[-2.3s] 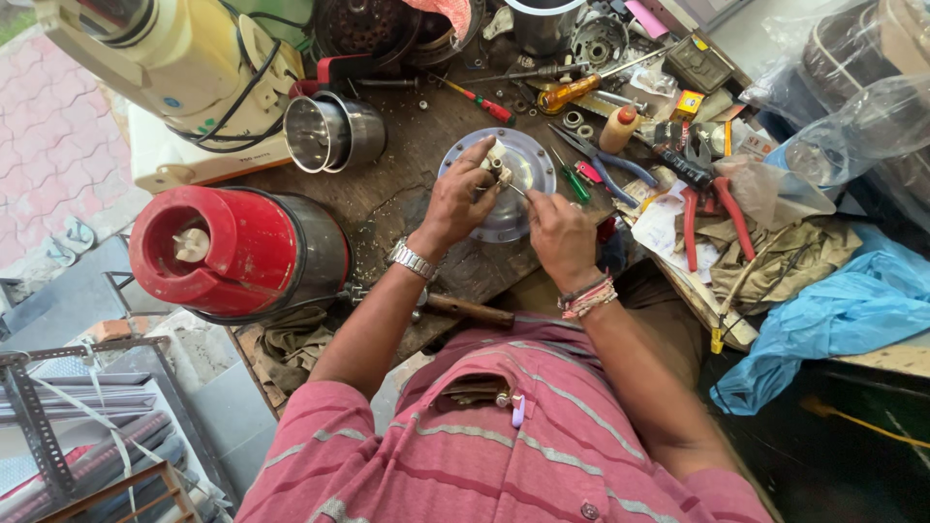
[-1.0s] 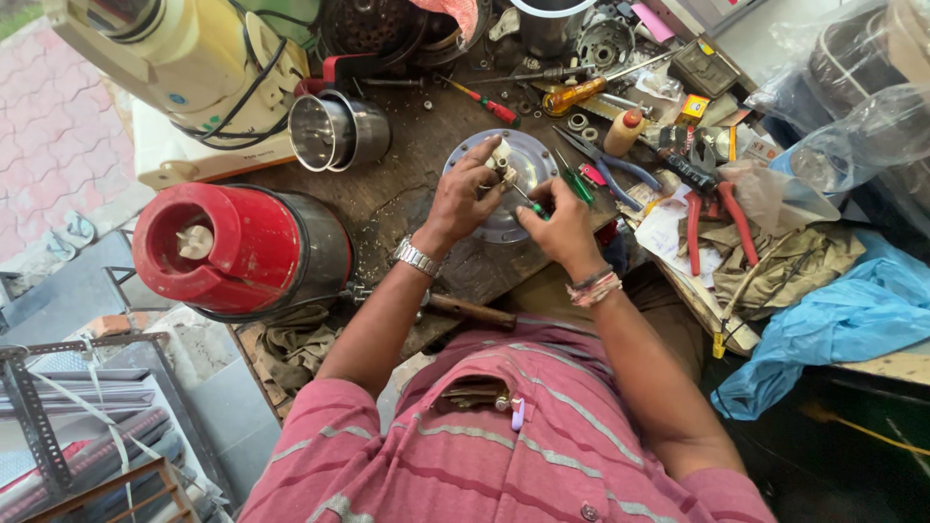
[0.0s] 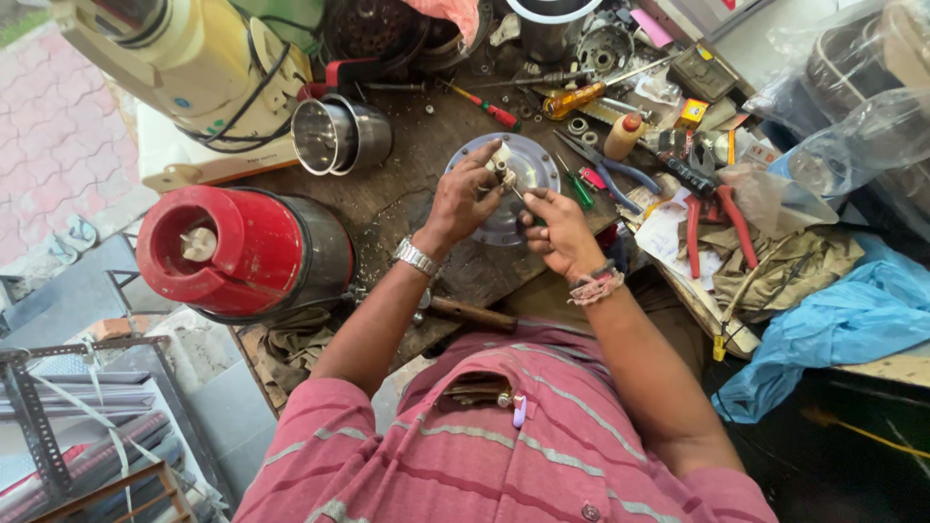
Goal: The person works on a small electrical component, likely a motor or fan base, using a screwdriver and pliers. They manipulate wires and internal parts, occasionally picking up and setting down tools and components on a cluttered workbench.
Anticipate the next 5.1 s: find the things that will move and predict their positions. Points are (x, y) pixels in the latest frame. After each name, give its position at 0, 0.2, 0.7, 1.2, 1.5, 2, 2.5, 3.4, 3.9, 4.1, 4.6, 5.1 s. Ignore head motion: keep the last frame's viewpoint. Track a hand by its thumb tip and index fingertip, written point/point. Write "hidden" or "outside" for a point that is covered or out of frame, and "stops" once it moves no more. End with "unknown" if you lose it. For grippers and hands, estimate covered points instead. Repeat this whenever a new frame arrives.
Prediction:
small green-handled screwdriver: (529, 208) (529, 205) (528, 206) (526, 209) (519, 201) (531, 216) (543, 220) (531, 187) (524, 192) (520, 194) (512, 199) (544, 212)
left hand: (500, 191)/(494, 186) (499, 192)/(495, 186) (503, 193)/(496, 191) (502, 192)/(495, 190) (501, 194)/(495, 191) (500, 194)/(493, 191) (468, 182)/(468, 173) (496, 207)/(499, 198) (498, 207)/(500, 201) (497, 206)/(502, 199) (497, 209)/(501, 201) (486, 203)/(484, 198)
right hand: (524, 199)/(529, 195) (524, 206)/(531, 197) (521, 204)/(525, 205) (524, 201)/(518, 203) (519, 207)/(523, 198) (526, 201)/(516, 208) (514, 220)/(521, 209) (519, 195)/(515, 188) (514, 202)/(526, 204) (518, 205)/(523, 193) (516, 211)/(513, 194) (532, 211)/(534, 193)

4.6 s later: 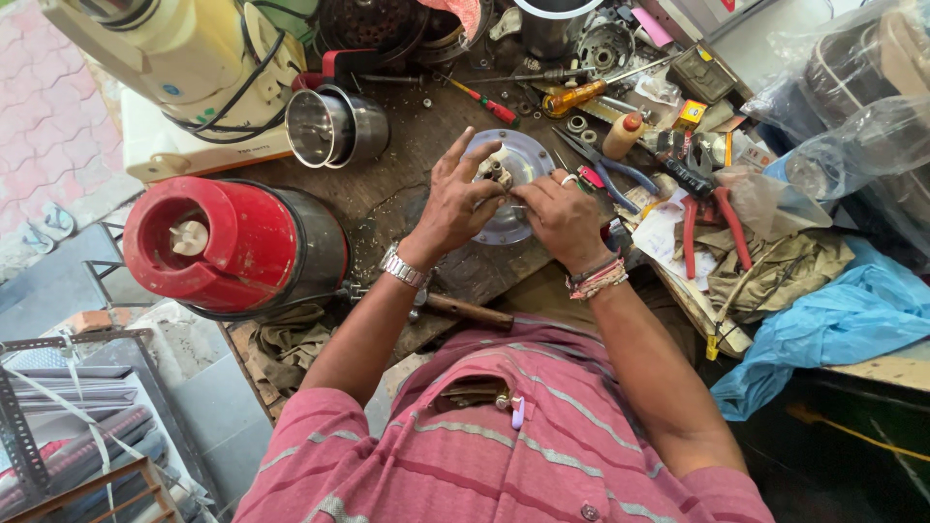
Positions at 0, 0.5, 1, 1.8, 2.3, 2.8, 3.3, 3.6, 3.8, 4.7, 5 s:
small green-handled screwdriver: (514, 193) (545, 207) (544, 210) (542, 211) (524, 202) (524, 202) (524, 200) (534, 210) (527, 203) stops
left hand: (498, 203)/(502, 195) (487, 197)/(485, 191) (488, 196)/(483, 194) (497, 190)/(494, 183) stops
right hand: (518, 206)/(516, 188) (533, 206)/(535, 187) (532, 210)/(534, 197) (539, 222)/(537, 194) (523, 218)/(523, 195) (524, 218)/(524, 196) (533, 217)/(526, 193) (526, 209)/(535, 193) (526, 202)/(534, 199) stops

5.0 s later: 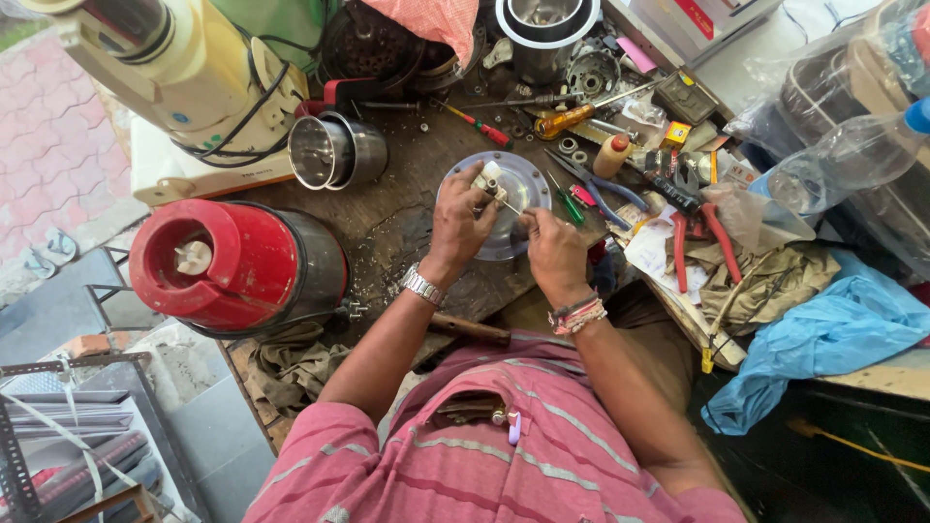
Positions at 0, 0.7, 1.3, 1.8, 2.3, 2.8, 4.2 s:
small green-handled screwdriver: (520, 214) (514, 214) (515, 219) (538, 244) (541, 245) (549, 253) (575, 269)
left hand: (496, 203)/(491, 199) (494, 206)/(489, 201) (494, 208)/(491, 201) (489, 214)/(487, 208) (513, 179)/(500, 148) (502, 195)/(503, 175) outside/(521, 488)
right hand: (520, 216)/(532, 213) (517, 225)/(517, 210) (517, 220)/(515, 218) (536, 232)/(529, 237) (542, 238)/(534, 243) (549, 240)/(541, 246) (566, 276)/(566, 263)

